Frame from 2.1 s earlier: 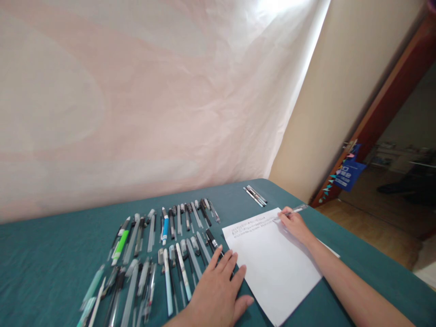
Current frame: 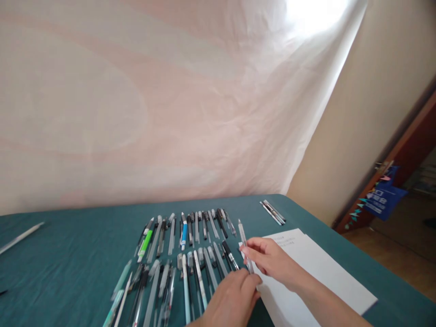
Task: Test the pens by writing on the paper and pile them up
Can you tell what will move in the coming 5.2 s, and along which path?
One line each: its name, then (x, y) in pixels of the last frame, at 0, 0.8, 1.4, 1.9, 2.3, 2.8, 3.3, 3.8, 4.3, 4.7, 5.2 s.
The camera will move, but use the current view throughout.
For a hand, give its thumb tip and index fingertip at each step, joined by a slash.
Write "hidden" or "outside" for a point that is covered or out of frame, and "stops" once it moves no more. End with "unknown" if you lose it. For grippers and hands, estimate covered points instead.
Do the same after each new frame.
clear pen with grey grip: (245, 246) (263, 209) (266, 216) stops
black pen barrel: (231, 259) (231, 259) (232, 261) (232, 250) (229, 262) (214, 261) (219, 269) (229, 276) (223, 270) (214, 263) (213, 263)
black ink refill: hidden hidden hidden (246, 284) (245, 271) (243, 256) (241, 241) (253, 226) (238, 229) hidden hidden
left hand: (252, 293)/(262, 285) (256, 301)/(254, 299) (223, 243)/(226, 238) (221, 241)/(223, 240) (225, 237)/(227, 245) (217, 229)/(223, 233) (233, 245)/(240, 249) (245, 259)/(251, 268) (236, 247)/(241, 260) (226, 235)/(229, 247) (225, 236)/(229, 244)
right hand: (246, 246)/(244, 252) (262, 211)/(262, 212) (233, 257)/(234, 253) (234, 253)/(234, 248) (231, 251)/(232, 252) (235, 264)/(236, 266) (245, 246)/(247, 251) (254, 227)/(250, 225) (242, 235)/(236, 240) (230, 256)/(220, 254) (229, 260)/(226, 262)

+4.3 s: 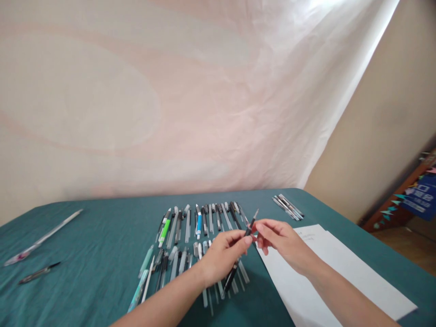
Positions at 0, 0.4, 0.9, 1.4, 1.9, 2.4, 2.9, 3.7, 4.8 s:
black pen barrel: (238, 259) (228, 252) (227, 252) (227, 250) (228, 253) (229, 255) (235, 260) stops
small pen tip cone: hidden hidden hidden hidden hidden (244, 233) (253, 224) (252, 227) (247, 227)
left hand: (251, 237)/(256, 251) (240, 226)/(243, 238) (239, 226)/(243, 234) (238, 225)/(242, 236) (238, 227)/(243, 237) (240, 229)/(244, 239) (249, 237)/(253, 249) (253, 241)/(256, 250) (247, 235)/(248, 249)
right hand: (257, 226)/(250, 232) (244, 247)/(233, 244) (243, 251)/(240, 252) (241, 247)/(231, 242) (245, 245)/(243, 249) (249, 242)/(243, 235) (258, 220)/(254, 218) (256, 223)/(253, 216) (250, 238)/(247, 242)

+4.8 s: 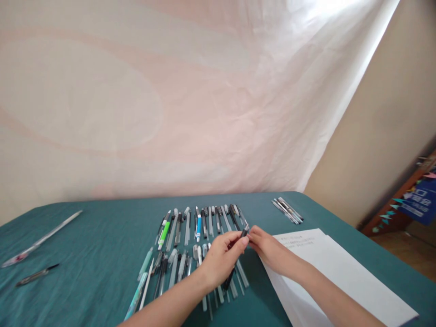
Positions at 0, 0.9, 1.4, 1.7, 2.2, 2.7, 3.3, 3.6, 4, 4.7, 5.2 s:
black pen barrel: (234, 261) (238, 260) (237, 255) (237, 248) (239, 246) (240, 244) (240, 242) (243, 243) (240, 240) stops
small pen tip cone: (247, 230) (251, 232) (251, 235) (251, 238) hidden hidden hidden hidden (251, 237) hidden hidden
left hand: (247, 238)/(248, 251) (250, 244)/(251, 257) (250, 245)/(248, 258) (248, 245)/(251, 246) (246, 248)/(250, 247) (245, 246)/(249, 244) (244, 245)/(247, 245) (243, 249)/(243, 247) (243, 245)/(244, 244) (243, 243)/(247, 244) (243, 245)/(249, 241)
right hand: (250, 240)/(247, 245) (255, 231)/(249, 228) (253, 235)/(248, 232) (255, 238)/(251, 238) (253, 238)/(257, 248) (253, 235)/(253, 247) (254, 241)/(249, 245) (252, 237)/(260, 255) (253, 240)/(253, 240) (251, 236)/(252, 245) (252, 235)/(253, 243)

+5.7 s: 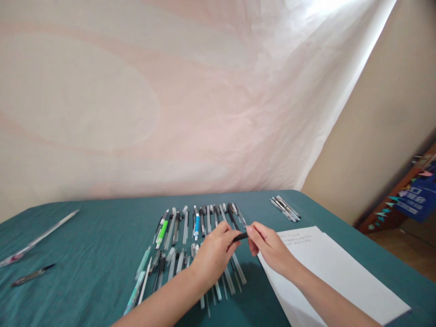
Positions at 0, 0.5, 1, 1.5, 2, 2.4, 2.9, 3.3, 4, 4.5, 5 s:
black pen barrel: (237, 239) (226, 240) (228, 240) (229, 240) (260, 248) (309, 214) (342, 234) (343, 234) stops
small pen tip cone: hidden (220, 205) (222, 205) (223, 206) (234, 219) (280, 211) (313, 234) (314, 237) (315, 237) (315, 238) (315, 234)
left hand: (240, 243)/(246, 238) (225, 216)/(229, 216) (227, 218)/(232, 218) (227, 219)/(233, 220) unknown
right hand: (250, 229)/(252, 244) (235, 275)/(229, 250) (237, 278)/(225, 258) (238, 278)/(226, 262) (254, 249)/(245, 234) (296, 209)/(295, 209) (321, 232)/(323, 237) (323, 233)/(325, 241) (323, 233)/(325, 240) (324, 234)/(326, 241) (325, 232)/(325, 237)

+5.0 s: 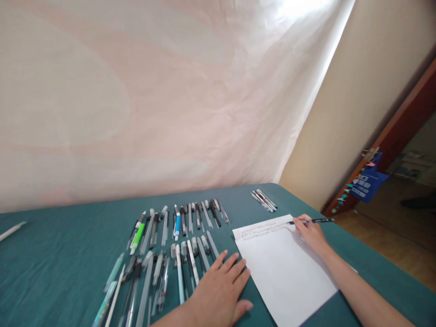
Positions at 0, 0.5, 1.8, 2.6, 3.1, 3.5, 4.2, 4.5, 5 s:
black pen barrel: (311, 221) (242, 257) (228, 248) (249, 200) (251, 197) (255, 203) stops
small pen tip cone: (287, 223) (229, 226) (217, 217) (243, 193) hidden hidden hidden hidden hidden
transparent pen barrel: (224, 213) (224, 213) (224, 213) (224, 213) (224, 213) (224, 213) (222, 215) (223, 215) (206, 236)
left hand: (255, 306)/(256, 274) (258, 317)/(258, 275) (244, 290)/(246, 277) (238, 289)/(244, 269) (238, 288)/(236, 276) (238, 289)/(235, 277) (232, 268)/(234, 258) (213, 230)/(215, 228) (201, 224)/(208, 226)
right hand: (295, 220)/(295, 225) (233, 246)/(231, 243) unknown

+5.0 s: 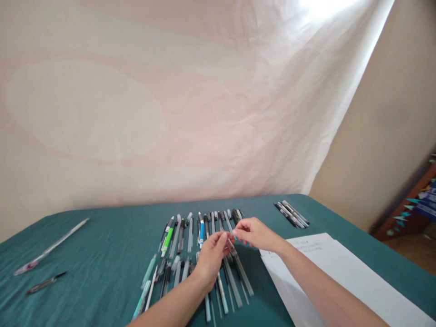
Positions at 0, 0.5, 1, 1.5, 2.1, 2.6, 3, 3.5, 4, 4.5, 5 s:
black ink refill: hidden hidden hidden (241, 202) (233, 212) (231, 237) (231, 237) (231, 236) (232, 236) (234, 232) (235, 231)
left hand: (227, 232)/(233, 235) (229, 234)/(232, 237) (230, 235)/(234, 238) (233, 238)/(237, 237) (234, 239)/(239, 236) (234, 238)/(238, 236) (234, 238)/(238, 235) (234, 239)/(238, 235) (235, 239)/(238, 237) (238, 241)/(241, 239) (239, 242)/(242, 240)
right hand: (236, 231)/(238, 236) (244, 220)/(246, 222) (245, 224)/(248, 228) (239, 213)/(236, 210) (228, 224)/(230, 225) (244, 212)/(242, 215) (250, 216)/(242, 210) (247, 217)/(243, 217) (257, 221)/(252, 221) (239, 206)/(238, 206) (236, 208)/(234, 206)

